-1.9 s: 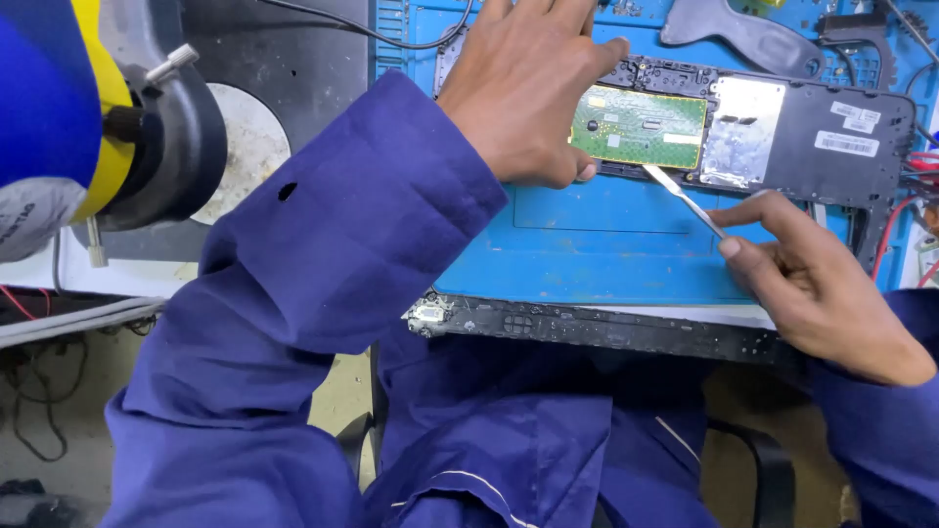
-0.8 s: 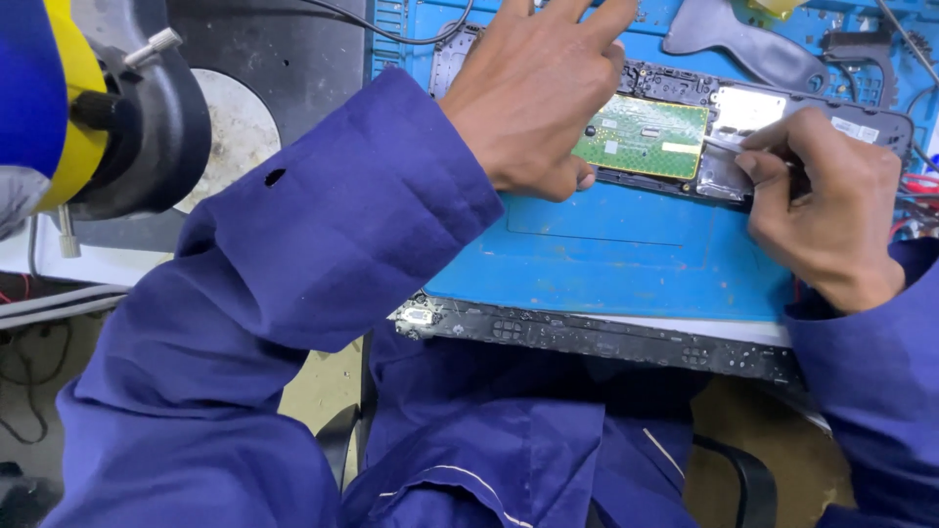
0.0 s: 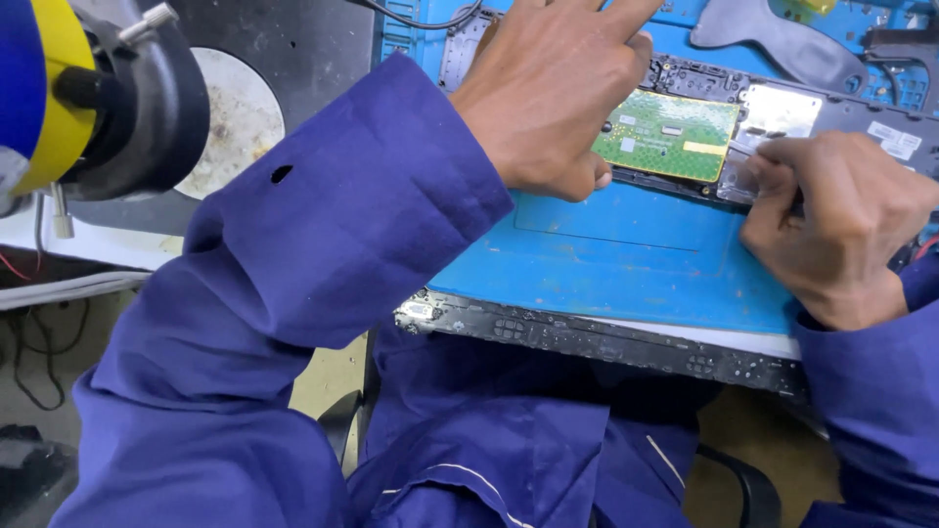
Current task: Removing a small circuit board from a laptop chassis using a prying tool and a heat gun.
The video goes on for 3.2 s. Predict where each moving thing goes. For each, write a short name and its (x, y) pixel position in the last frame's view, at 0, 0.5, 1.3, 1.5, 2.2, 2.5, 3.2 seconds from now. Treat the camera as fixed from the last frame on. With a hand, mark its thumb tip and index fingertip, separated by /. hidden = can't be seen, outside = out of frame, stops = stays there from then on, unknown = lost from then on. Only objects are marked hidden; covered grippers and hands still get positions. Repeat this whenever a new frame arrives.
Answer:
thin metal prying tool: (747, 154) (744, 166) (829, 146) (833, 138) (748, 159) (736, 162) (724, 162)
left hand: (605, 167)/(603, 86) (608, 178)/(597, 70) (601, 172)/(584, 71) (602, 170)/(588, 64) (613, 176)/(559, 108) (611, 170)/(575, 111) (615, 173)/(584, 97)
right hand: (771, 146)/(765, 168) (791, 181)/(768, 184) (874, 187)/(905, 142) (886, 145)/(869, 135) (777, 160)/(766, 167) (758, 160)/(753, 168) (756, 167)/(741, 172)

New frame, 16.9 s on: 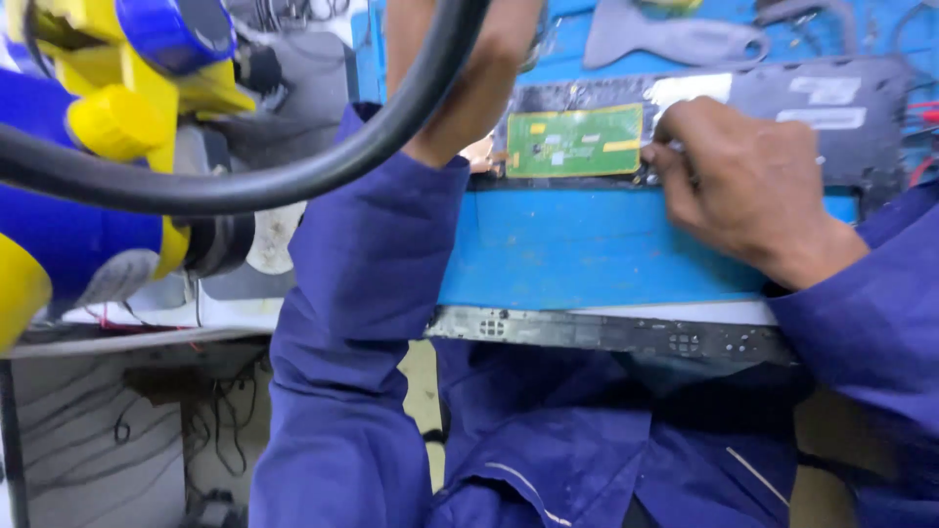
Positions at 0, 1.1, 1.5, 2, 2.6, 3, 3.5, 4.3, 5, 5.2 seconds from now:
thin metal prying tool: hidden hidden (658, 152) (686, 152) (652, 155) hidden hidden hidden (670, 160) (664, 160)
right hand: (658, 150)/(675, 144) (669, 162)/(675, 158) (663, 154)/(671, 152) (651, 149)/(703, 159) (661, 149)/(683, 165) (663, 153)/(685, 173) (672, 163)/(676, 170) (682, 149)/(680, 157) (690, 151)/(716, 186) (685, 158)/(696, 165)

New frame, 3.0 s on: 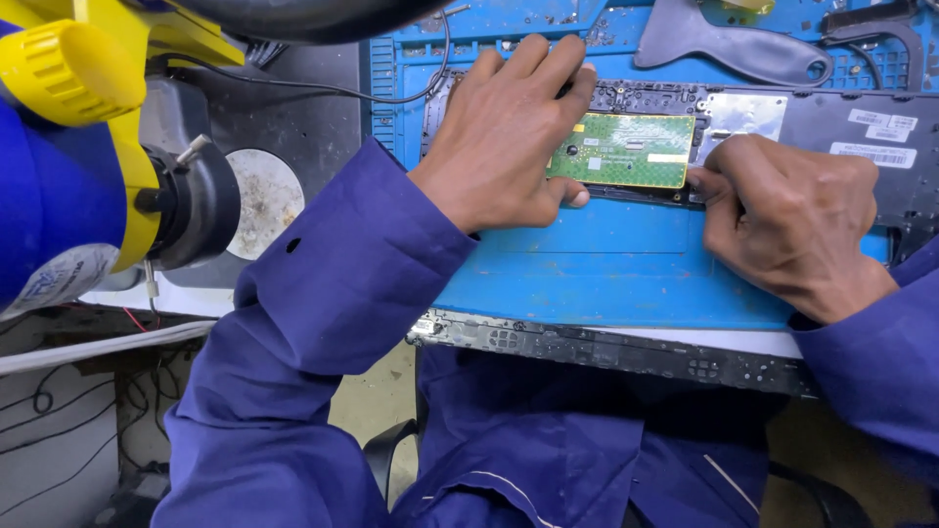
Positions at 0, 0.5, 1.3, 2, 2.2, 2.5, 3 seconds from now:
right hand: (706, 163)/(728, 188) (714, 175)/(719, 183) (726, 161)/(726, 170) (740, 166)/(765, 207) (730, 172)/(741, 181) (735, 174)/(730, 179) (730, 163)/(743, 193)

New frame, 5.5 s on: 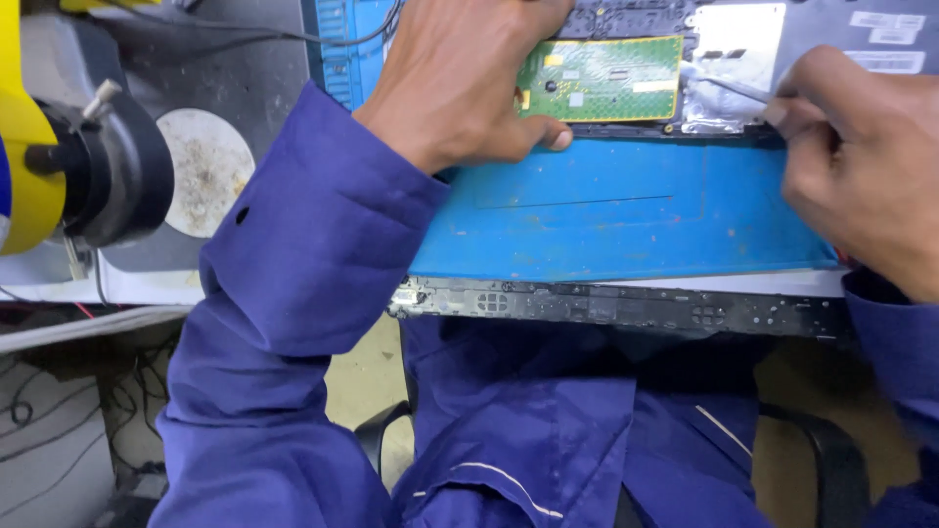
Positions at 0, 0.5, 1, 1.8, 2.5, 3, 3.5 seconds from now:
thin metal prying tool: (737, 88) (715, 67) (697, 68) hidden hidden hidden hidden
left hand: (562, 136)/(550, 25) (572, 141)/(564, 8) (569, 137)/(564, 1) (576, 136)/(561, 8) (574, 133)/(562, 13) (575, 132)/(557, 19) (570, 129)/(552, 27)
right hand: (794, 102)/(799, 118) (758, 68)/(757, 80) (737, 69)/(731, 85) (732, 83)/(710, 80) (729, 97)/(718, 103) (717, 92)/(721, 111) (710, 96)/(714, 112)

